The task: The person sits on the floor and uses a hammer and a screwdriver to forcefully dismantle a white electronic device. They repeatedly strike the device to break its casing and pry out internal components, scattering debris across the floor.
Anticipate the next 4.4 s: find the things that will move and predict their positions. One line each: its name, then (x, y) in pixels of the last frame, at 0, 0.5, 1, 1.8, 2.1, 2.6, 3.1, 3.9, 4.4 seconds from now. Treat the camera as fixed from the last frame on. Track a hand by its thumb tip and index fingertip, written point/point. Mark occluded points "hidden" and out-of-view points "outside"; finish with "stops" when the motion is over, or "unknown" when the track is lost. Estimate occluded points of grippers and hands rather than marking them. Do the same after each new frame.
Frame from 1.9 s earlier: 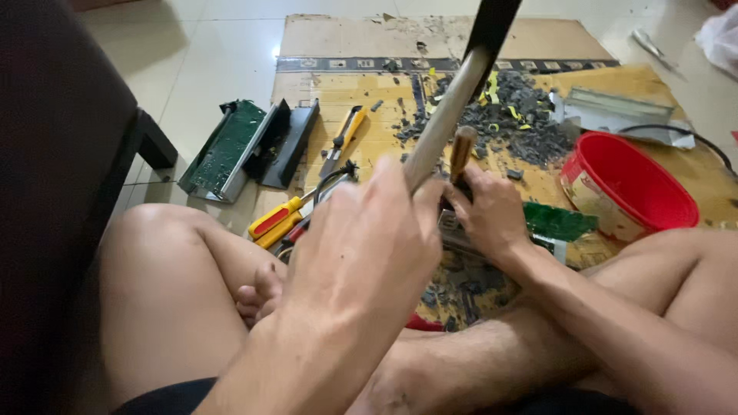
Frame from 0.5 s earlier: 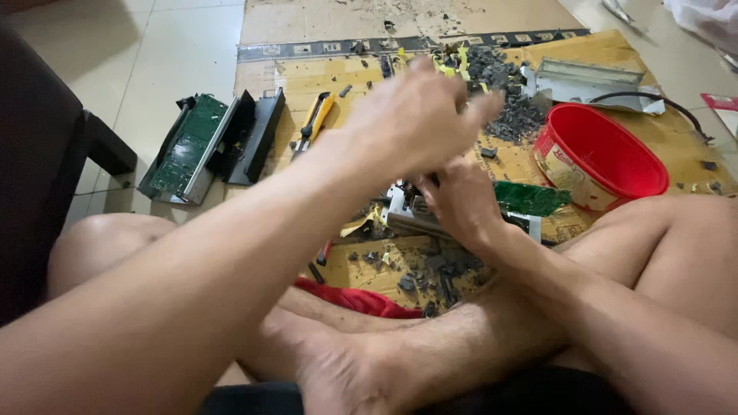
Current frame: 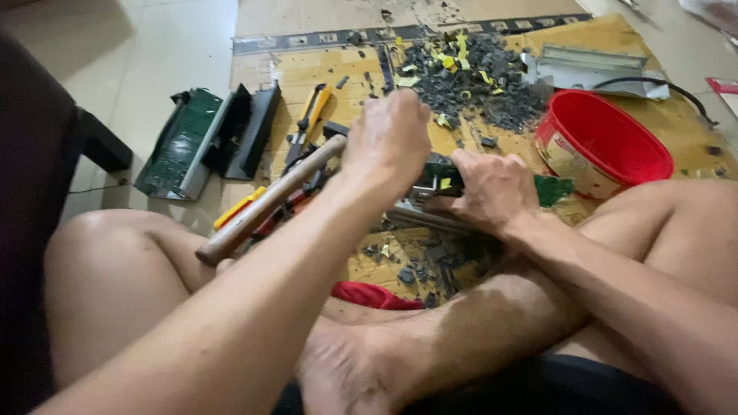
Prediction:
screwdriver with amber handle: hidden (368, 183) hidden hidden hidden (389, 182) hidden hidden (383, 189)
left hand: (425, 114)/(420, 133) (351, 152)/(358, 171) (398, 165)/(396, 167) (409, 174)/(400, 181) (401, 186)/(397, 209) (378, 178)/(363, 170) (404, 155)/(398, 166) (386, 190)/(369, 193) (381, 192)/(367, 203)

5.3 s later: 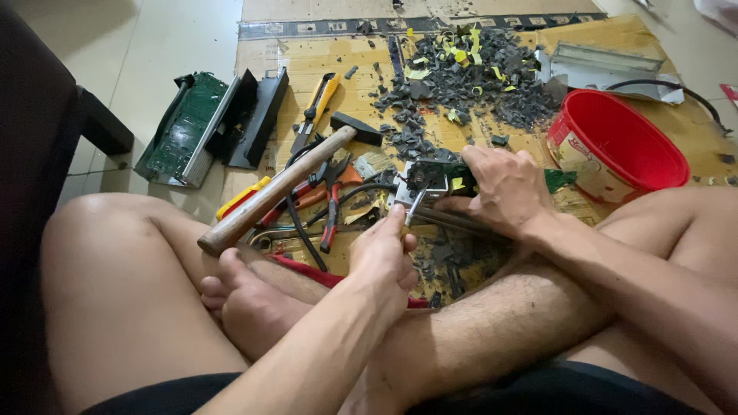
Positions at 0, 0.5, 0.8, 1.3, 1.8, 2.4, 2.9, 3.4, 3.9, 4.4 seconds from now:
screwdriver with amber handle: (408, 219) hidden hidden hidden hidden hidden hidden (402, 182) hidden hidden
white electronic device with green circuit board: (464, 194) (467, 193) (469, 195) (474, 194) (549, 206) (470, 191) stops
left hand: (397, 206)/(411, 218) (405, 164)/(405, 168) (423, 147)/(424, 155) (422, 154)/(417, 154) (469, 159)/(459, 151) (419, 162)/(411, 161) (409, 158)/(409, 164) (398, 175)/(399, 179) (409, 176)/(410, 178) (398, 171)/(391, 180)
right hand: (433, 213)/(469, 171) (437, 201)/(472, 171) (449, 180)/(467, 170) (438, 197)/(468, 173) (455, 195)/(472, 179) (447, 205)/(473, 173) (427, 200)/(468, 176) (436, 207)/(466, 170) (434, 200)/(446, 161) (436, 196)/(441, 155)

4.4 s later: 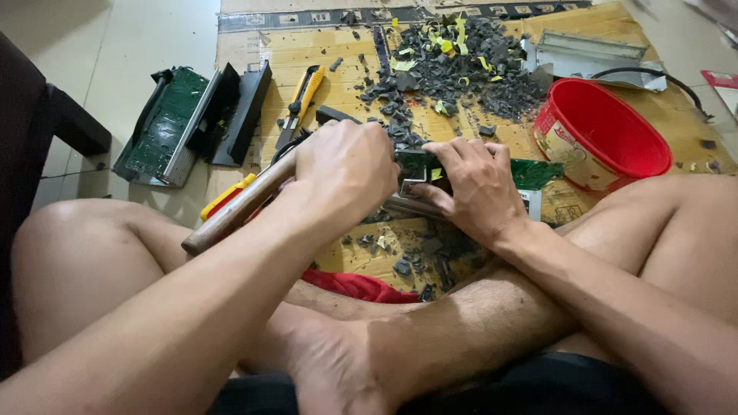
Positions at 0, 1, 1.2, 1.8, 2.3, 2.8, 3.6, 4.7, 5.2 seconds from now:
screwdriver with amber handle: hidden hidden (381, 178) (393, 177) (395, 178) (400, 169) hidden hidden hidden
white electronic device with green circuit board: (452, 184) (455, 189) (457, 187) (463, 185) (466, 188) (474, 188) (459, 188) (455, 185) (454, 178)
left hand: (382, 164)/(376, 173) (391, 165)/(396, 171) (390, 163)/(385, 162) (391, 169)/(389, 172) (385, 175)/(387, 181) (399, 162)/(390, 179) (396, 158)/(407, 167) (424, 136)/(422, 105) (426, 125)/(431, 105)
right hand: (422, 188)/(426, 147) (418, 186)/(422, 172) (420, 184)/(423, 173) (419, 183)/(423, 172) (424, 161)/(431, 160) (544, 96)/(562, 84) (428, 192)/(458, 161) (424, 189)/(449, 149) (428, 187)/(455, 162)

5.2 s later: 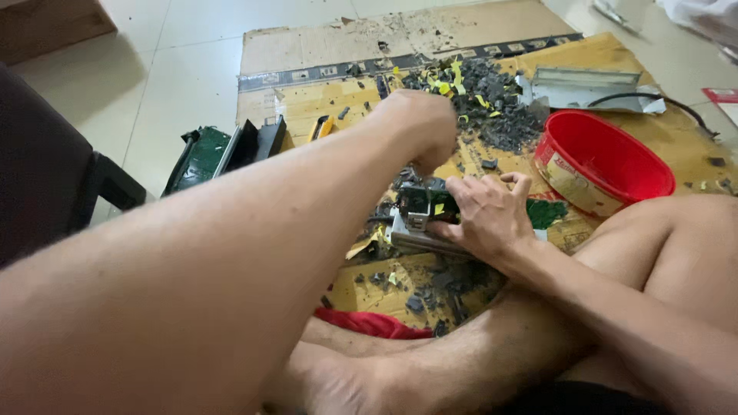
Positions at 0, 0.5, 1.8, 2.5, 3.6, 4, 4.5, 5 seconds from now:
screwdriver with amber handle: hidden hidden hidden (473, 134) (355, 270) (369, 249) hidden hidden
white electronic device with green circuit board: (455, 217) (531, 219) (455, 213) (450, 226) (439, 215) (442, 210) (462, 215) (468, 216)
left hand: (425, 171)/(428, 152) (452, 213)/(439, 211) (408, 226)/(405, 227) (397, 186)/(406, 209) (366, 277)/(351, 294) (365, 251)/(361, 282) (427, 182)/(414, 194) (440, 180)/(428, 186)
right hand: (432, 225)/(456, 201) (449, 218)/(460, 211) (429, 221)/(455, 201) (443, 170)/(450, 172) (437, 242)/(452, 174) (449, 237)/(452, 178) (441, 253)/(445, 189) (440, 253)/(452, 193)

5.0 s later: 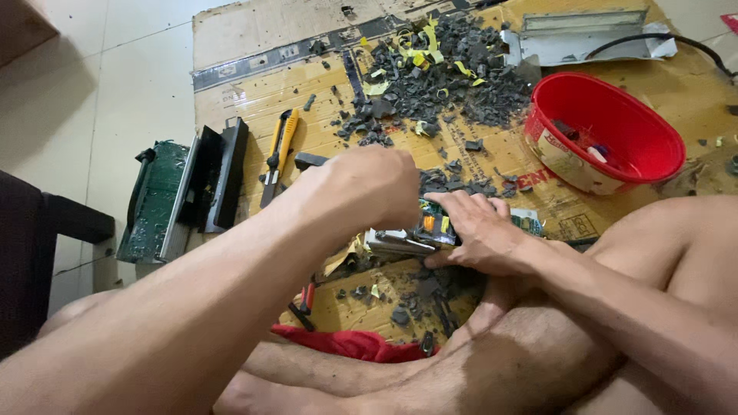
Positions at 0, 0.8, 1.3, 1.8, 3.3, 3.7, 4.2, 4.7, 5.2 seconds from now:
white electronic device with green circuit board: (445, 228) (517, 227) (448, 230) (438, 228) (418, 231) (416, 223) (430, 227) (507, 221) (494, 226)
left hand: (406, 200)/(395, 203) (439, 247)/(421, 241) (400, 235)/(404, 243) (393, 243)/(384, 252) (397, 276)/(400, 294) (401, 277)/(402, 289) (393, 284)/(386, 284) (407, 221)/(405, 230) (428, 228)/(417, 211)
right hand: (418, 271)/(429, 196) (433, 257)/(435, 202) (426, 270)/(428, 197) (418, 271)/(422, 197) (381, 178)/(412, 207) (378, 171)/(409, 204) (416, 160)/(435, 214) (422, 165)/(428, 201) (408, 166)/(419, 203)

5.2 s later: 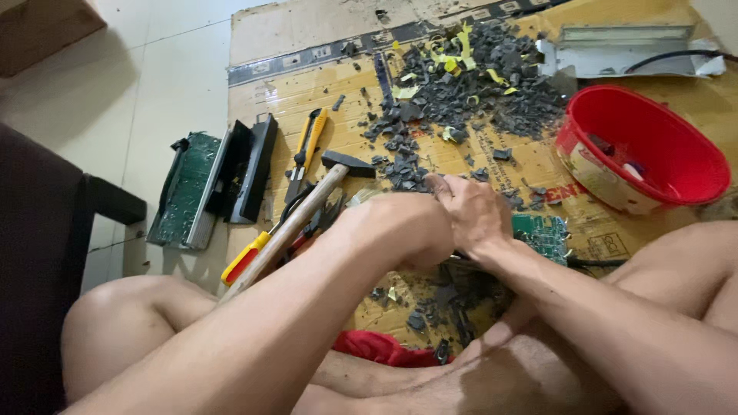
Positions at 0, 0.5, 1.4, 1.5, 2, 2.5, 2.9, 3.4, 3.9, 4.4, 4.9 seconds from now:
screwdriver with amber handle: hidden hidden hidden hidden hidden hidden (431, 290) (427, 295) (426, 298) (424, 299) (419, 303)
white electronic device with green circuit board: (519, 239) (518, 237) (471, 238) (470, 241) (462, 239) stops
left hand: (450, 235)/(439, 218) (441, 249)/(442, 218) (439, 283)/(443, 281) (439, 280)/(446, 293) (437, 300)/(435, 270) (435, 300)/(434, 270) (434, 311)/(434, 267) (432, 315)/(434, 269) (428, 320)/(434, 271) (427, 320)/(433, 271) (420, 324)/(433, 275)
right hand: (434, 171)/(443, 210) (417, 192)/(440, 214) (430, 182)/(439, 220) (426, 185)/(439, 221) stops

